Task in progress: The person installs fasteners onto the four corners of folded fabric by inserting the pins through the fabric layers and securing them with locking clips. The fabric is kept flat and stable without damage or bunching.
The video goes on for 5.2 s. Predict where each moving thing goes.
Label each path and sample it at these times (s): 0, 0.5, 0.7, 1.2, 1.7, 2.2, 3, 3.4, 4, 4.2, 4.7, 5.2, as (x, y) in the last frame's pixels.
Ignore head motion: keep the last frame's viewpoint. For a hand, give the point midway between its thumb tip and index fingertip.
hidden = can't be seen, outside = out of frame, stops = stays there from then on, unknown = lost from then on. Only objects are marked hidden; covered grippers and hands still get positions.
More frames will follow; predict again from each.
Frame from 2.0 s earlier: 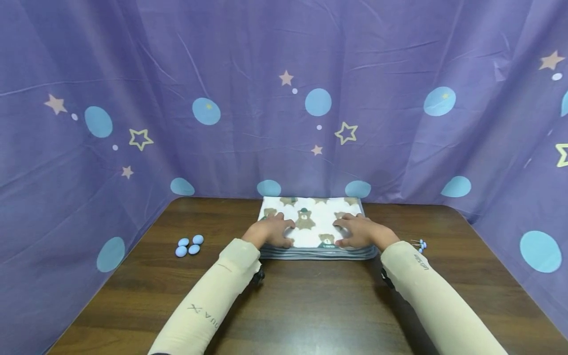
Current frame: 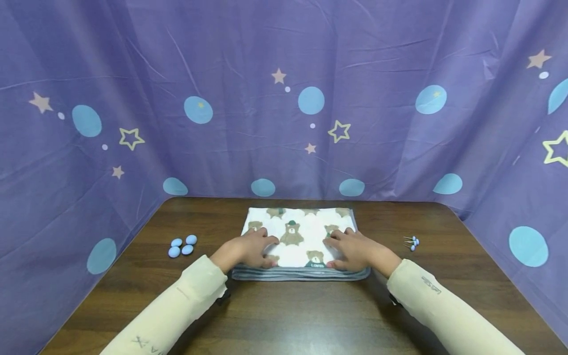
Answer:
blue-headed fastener pin: hidden hidden hidden hidden hidden hidden (405, 240) (396, 231) (356, 218) (345, 215) (329, 213) (329, 214)
left hand: (272, 254) (272, 255) (286, 253) (318, 260) (345, 266) (353, 261) (338, 239) (326, 227) (316, 216) (315, 212) stops
right hand: (319, 252) (320, 254) (324, 252) (359, 241) (397, 241) (406, 241) (406, 246) (394, 236) (348, 218) (339, 216) (323, 215) (323, 213)

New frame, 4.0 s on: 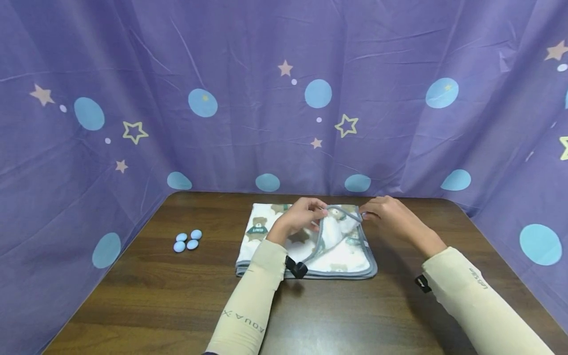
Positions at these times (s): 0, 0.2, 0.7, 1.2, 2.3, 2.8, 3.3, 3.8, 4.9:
blue-headed fastener pin: (363, 215) (353, 212) (336, 210) (336, 210) (334, 206) stops
round blue locking clip: (196, 234) (196, 234) (196, 234) (196, 234) (196, 234) (196, 234) hidden hidden (233, 208)
left hand: (322, 212) (322, 209) (323, 206) (324, 205) (324, 205) (284, 211) (218, 215) (196, 228) (230, 208)
right hand: (355, 215) (346, 213) (330, 211) stops

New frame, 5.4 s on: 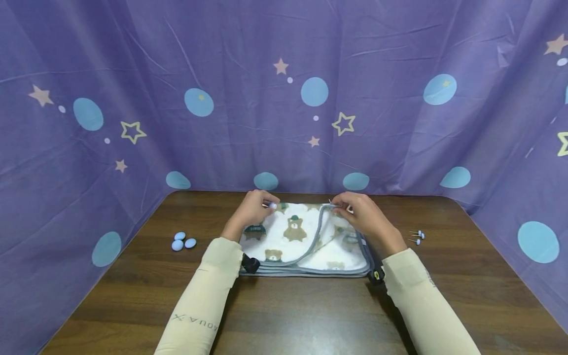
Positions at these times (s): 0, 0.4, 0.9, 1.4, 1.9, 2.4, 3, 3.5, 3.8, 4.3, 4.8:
blue-headed fastener pin: (330, 202) (330, 202) (330, 203) (330, 204) hidden hidden (332, 204) (323, 204) (311, 198) (296, 199) (300, 202)
round blue locking clip: (273, 205) (300, 198) (322, 196) (324, 198) (326, 199) (328, 201) (331, 200) hidden hidden hidden hidden
left hand: (270, 205) (298, 197) (318, 196) (321, 198) (321, 201) (322, 201) (320, 209) (311, 204) (297, 202) (280, 206) (279, 208)
right hand: (326, 209) (326, 208) (326, 209) (326, 209) (327, 207) (327, 207) (329, 206) (334, 203) (341, 200) (373, 216) (408, 238)

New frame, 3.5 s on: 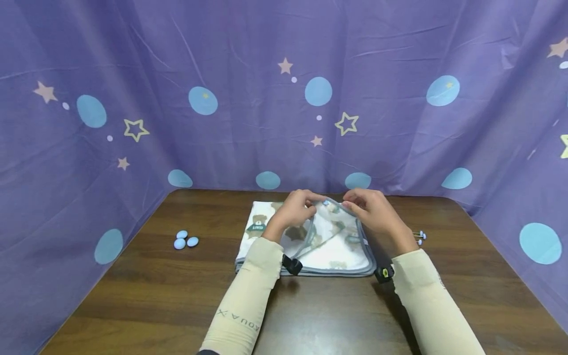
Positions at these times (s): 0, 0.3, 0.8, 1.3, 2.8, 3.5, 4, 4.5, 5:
blue-headed fastener pin: (327, 204) (313, 198) (298, 197) stops
blue-headed fastener pin: hidden hidden hidden hidden (413, 240) (406, 233) (387, 223) (360, 214) (335, 208)
left hand: (313, 203) (300, 202) (282, 205) (281, 207) (340, 261) (328, 231) (317, 213) (312, 206) (309, 203)
right hand: (337, 203) (344, 200) (376, 216) (410, 238) (407, 243) (401, 235) (380, 224) (353, 216) (329, 212)

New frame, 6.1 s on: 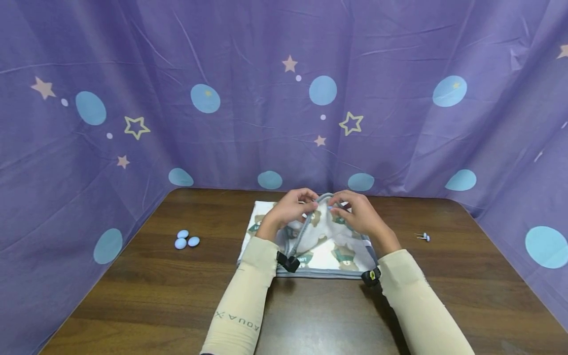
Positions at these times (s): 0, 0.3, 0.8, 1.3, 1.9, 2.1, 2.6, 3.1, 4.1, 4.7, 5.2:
round blue locking clip: (193, 242) (193, 242) (193, 242) (193, 242) (193, 242) (193, 242) (196, 241) (199, 240) (207, 236) (226, 220) (258, 208)
left hand: (312, 203) (312, 203) (312, 203) (313, 205) (279, 211) (260, 216) (218, 229) (199, 242) (203, 238) (223, 223) (253, 209)

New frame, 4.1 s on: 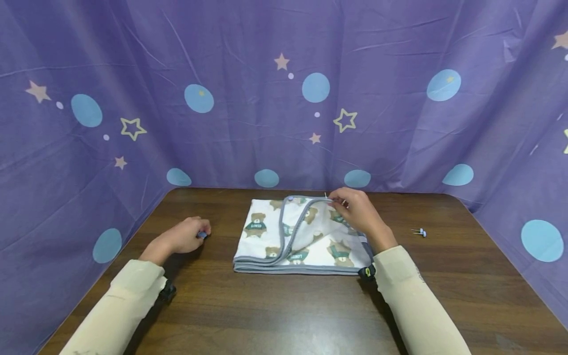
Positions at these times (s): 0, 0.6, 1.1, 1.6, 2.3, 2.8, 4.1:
round blue locking clip: (202, 235) (220, 219) (252, 206) (282, 198) (313, 191) (320, 192) hidden
left hand: (200, 237) (218, 222) (248, 207) (278, 198) (308, 190) (314, 191) (307, 200)

